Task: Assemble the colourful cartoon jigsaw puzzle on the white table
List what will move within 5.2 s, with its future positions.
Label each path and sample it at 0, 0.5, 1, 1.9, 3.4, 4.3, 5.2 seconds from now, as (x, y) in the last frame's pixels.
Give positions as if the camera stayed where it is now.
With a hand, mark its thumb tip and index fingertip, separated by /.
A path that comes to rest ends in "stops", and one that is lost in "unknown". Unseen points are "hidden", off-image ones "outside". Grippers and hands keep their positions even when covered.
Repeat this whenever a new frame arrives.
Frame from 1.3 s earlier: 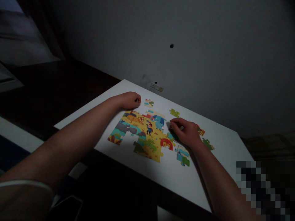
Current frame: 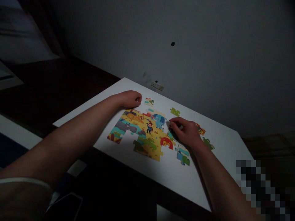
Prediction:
small green, white and teal jigsaw piece: (149, 101) (149, 101) (149, 101) (149, 101) (148, 101) (132, 136) (128, 137)
left hand: (137, 104)/(139, 104) (138, 104)/(139, 105) (139, 107)/(141, 106) (141, 105)/(143, 103) (144, 107)/(147, 105) (134, 134)/(137, 129) (130, 166)/(136, 146)

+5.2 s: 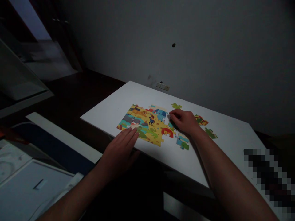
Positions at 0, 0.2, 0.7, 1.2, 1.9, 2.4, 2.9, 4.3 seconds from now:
small green, white and teal jigsaw piece: (133, 128) (134, 127) (134, 127) (134, 128) (136, 121) (133, 123) (132, 122) (130, 117)
left hand: (136, 151)/(141, 135) (137, 150)/(141, 135) (137, 148)/(140, 136) (134, 140)/(138, 137) (136, 129)/(140, 127) (136, 131)/(137, 109) (135, 128)/(138, 111) (132, 120)/(132, 109)

